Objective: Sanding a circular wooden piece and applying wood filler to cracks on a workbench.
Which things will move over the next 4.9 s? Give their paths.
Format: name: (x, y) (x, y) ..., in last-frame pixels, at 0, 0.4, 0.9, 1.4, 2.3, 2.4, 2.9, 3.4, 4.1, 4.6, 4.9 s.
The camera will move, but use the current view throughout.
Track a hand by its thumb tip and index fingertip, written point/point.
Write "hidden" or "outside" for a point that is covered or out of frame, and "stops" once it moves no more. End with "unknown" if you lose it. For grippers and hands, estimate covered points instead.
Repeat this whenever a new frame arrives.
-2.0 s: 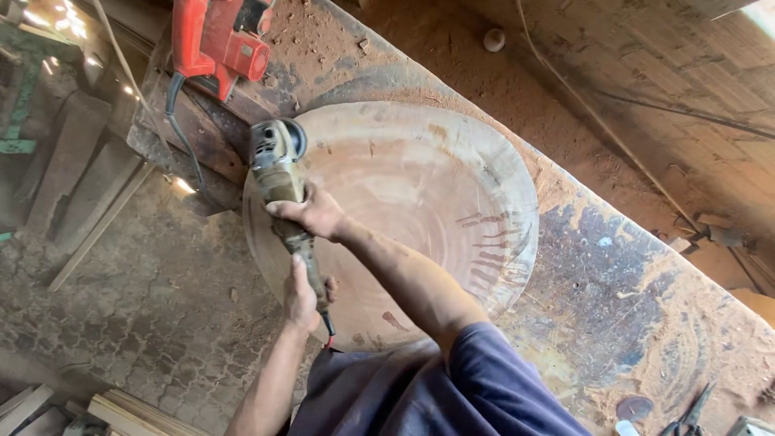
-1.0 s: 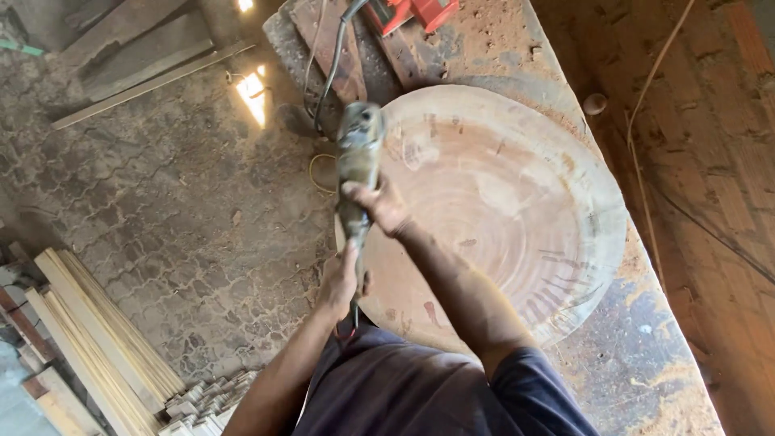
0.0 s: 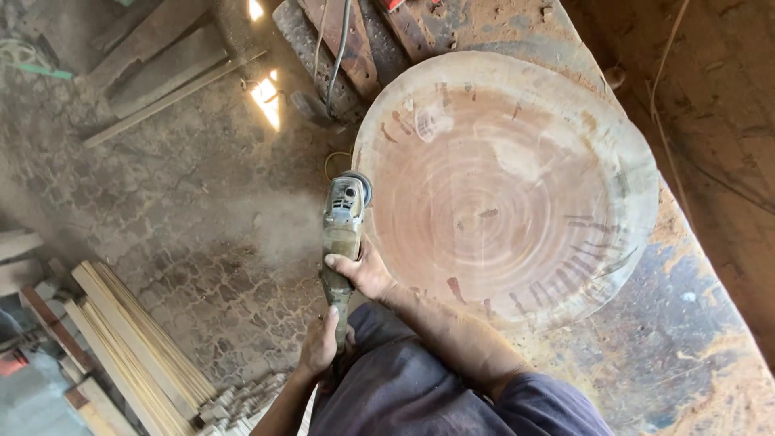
angle grinder with sanding disc: (341, 246) (390, 212) (404, 282) (498, 416) (459, 383) (468, 397) (466, 394) (452, 391) outside (466, 412) (481, 363)
left hand: (331, 307)/(350, 342) (363, 271)/(368, 315) (344, 317)/(337, 348) outside (401, 401)/(358, 423) (395, 410)/(366, 419) (400, 399)/(368, 400) (390, 400)/(352, 416) outside (398, 410)/(364, 414) (418, 385)/(375, 409)
right hand: (330, 261)/(335, 240) (371, 221)/(377, 208) (396, 303)/(408, 274) (474, 413)/(482, 397) (454, 393)/(466, 371) (458, 408)/(469, 389) (465, 408)/(477, 388) (449, 411)/(459, 387) outside (463, 425)/(476, 405) (470, 373)/(480, 352)

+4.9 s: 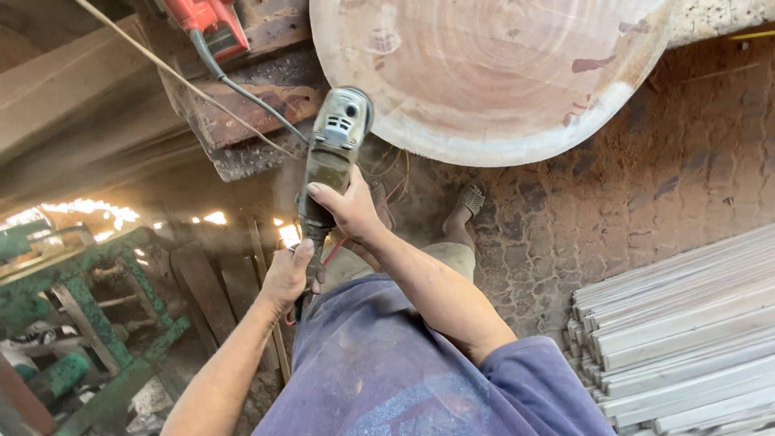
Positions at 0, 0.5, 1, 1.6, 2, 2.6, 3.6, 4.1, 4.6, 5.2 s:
angle grinder with sanding disc: (327, 173) (385, 186) (388, 210) (429, 199) (368, 233) (493, 88) (488, 162) (566, 56) (528, 184) (531, 187)
left hand: (315, 239)/(327, 285) (366, 259)/(358, 282) (371, 275)/(382, 300) (418, 261)/(425, 289) (375, 294)/(395, 319) (504, 171)/(509, 217) (536, 210)/(571, 235) (632, 116)/(678, 152) (593, 216)/(660, 221) (598, 218)/(672, 217)
right hand: (305, 190)/(323, 169) (355, 197)/(367, 180) (381, 226)/(387, 199) (419, 212)/(420, 194) (361, 253)/(362, 229) (474, 113)/(475, 100) (485, 187)/(475, 163) (565, 93)/(552, 86) (534, 213)/(520, 194) (537, 211)/(524, 191)

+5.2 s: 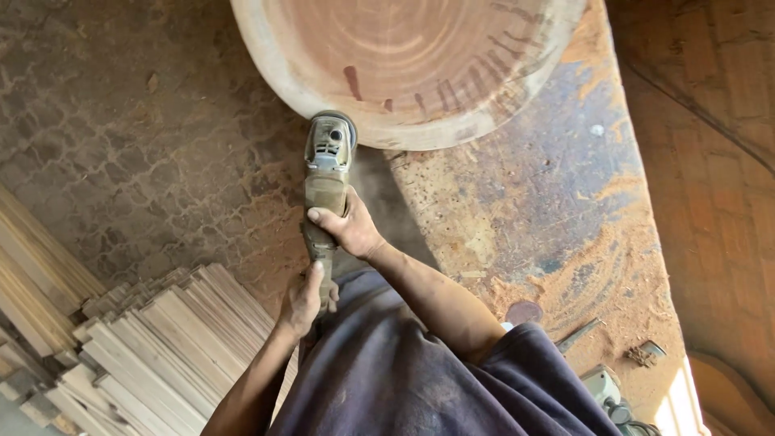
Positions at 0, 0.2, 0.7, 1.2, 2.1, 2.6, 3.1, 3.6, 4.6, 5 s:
angle grinder with sanding disc: (325, 197) (363, 197) (533, 128) (548, 151) (541, 146) (375, 212) (523, 132) (434, 200) (435, 198) (549, 158)
left hand: (318, 257)/(338, 298) (348, 257)/(358, 296) (496, 194)/(490, 236) (519, 211)/(520, 252) (512, 214)/(496, 250) (383, 270)/(410, 302) (502, 198)/(496, 236) (433, 260)/(427, 301) (426, 263)/(428, 269) (514, 233)/(475, 232)
right hand: (305, 213)/(318, 193) (345, 211)/(354, 195) (513, 139)/(515, 128) (530, 160)/(531, 145) (516, 158)/(515, 146) (364, 228)/(373, 204) (503, 145)/(501, 143) (410, 215)/(415, 193) (415, 216)/(421, 193) (526, 169)/(518, 165)

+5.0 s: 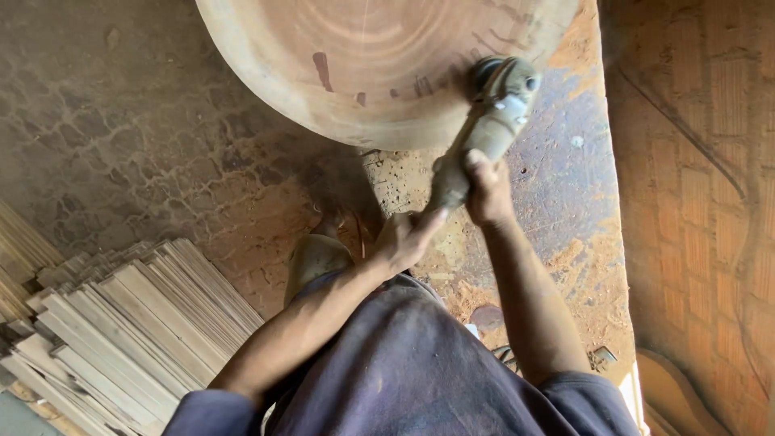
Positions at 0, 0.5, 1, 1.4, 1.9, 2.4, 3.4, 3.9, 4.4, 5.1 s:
angle grinder with sanding disc: (482, 142) (319, 209) (370, 186) (428, 122) outside (580, 2) outside outside outside outside
left hand: (441, 220)/(411, 217) (323, 274)/(319, 284) (338, 256)/(327, 279) (358, 170)/(315, 193) (559, 10)/(508, 65) (510, 33)/(455, 83) outside outside outside outside
right hand: (453, 152)/(449, 148) (298, 232)/(312, 199) (344, 198)/(355, 180) (404, 119)/(418, 107) outside outside outside outside outside outside

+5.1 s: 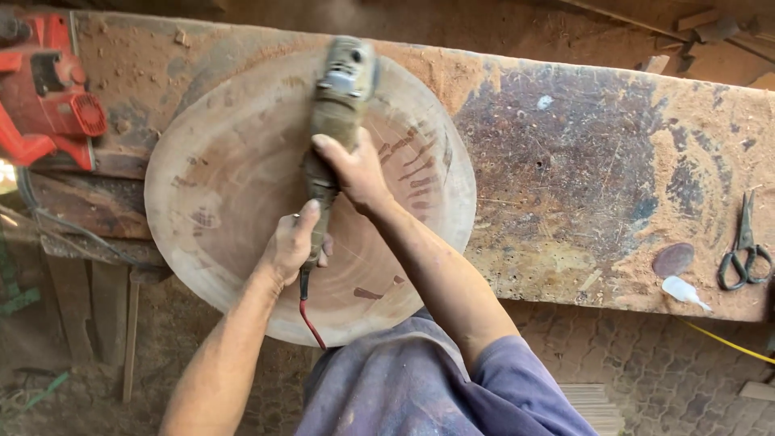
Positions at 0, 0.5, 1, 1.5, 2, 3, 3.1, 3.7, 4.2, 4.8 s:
angle grinder with sanding disc: (333, 127) (418, 175) (346, 177) (392, 249) (319, 367) (274, 261) (271, 258) (363, 297) stops
small white glue bottle: (681, 289) (681, 289) (681, 289) (681, 289) (681, 289) (649, 251) (646, 257) (575, 297) (592, 326) (659, 325)
left hand: (313, 200)/(331, 247) (383, 246)/(372, 290) (332, 253)/(347, 295) (373, 324)/(388, 356) (285, 425)/(328, 400) (308, 274)/(275, 278) (307, 270)/(272, 273) (590, 357)/(576, 343) (601, 384)/(589, 375) (659, 389)/(654, 399)
right hand: (296, 136)/(317, 134) (394, 187)/(399, 172) (332, 203)/(339, 188) (380, 290)/(385, 262) (316, 431)/(308, 398) (668, 297)/(709, 291) (672, 291)/(693, 284) (592, 361)/(591, 332) (614, 376)/(614, 371) (686, 399)/(703, 395)

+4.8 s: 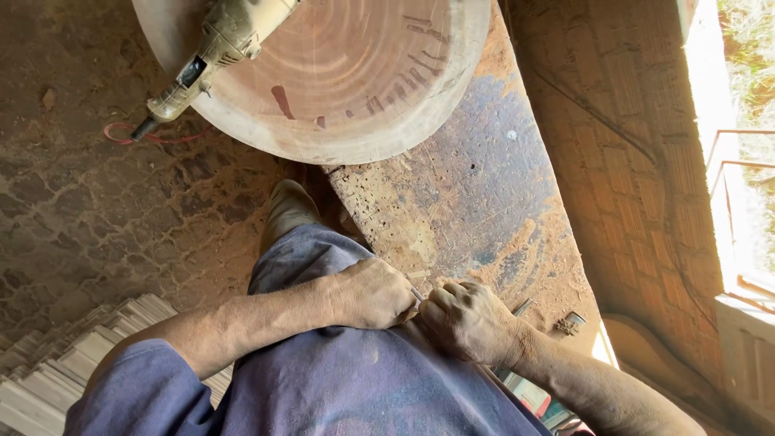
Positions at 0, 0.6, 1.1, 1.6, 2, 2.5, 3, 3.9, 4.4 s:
small white glue bottle: (412, 297) hidden hidden (379, 309) (383, 157) (433, 97) (437, 98) (450, 122) (433, 135)
left hand: (400, 306)/(389, 312) (442, 296)/(415, 310) (456, 348)/(433, 350) (371, 325)/(380, 314) (387, 174)/(373, 174) (425, 125)/(405, 135) (428, 126)/(407, 141) (446, 145)/(423, 162) (426, 159)/(407, 174)
right hand: (421, 312)/(433, 317) (449, 287)/(450, 283) (478, 344)/(477, 335) (625, 272)/(632, 244) (529, 190)/(547, 176) (516, 174)/(548, 170) (518, 175)/(549, 172) (524, 178)/(555, 176) (524, 179)/(555, 177)

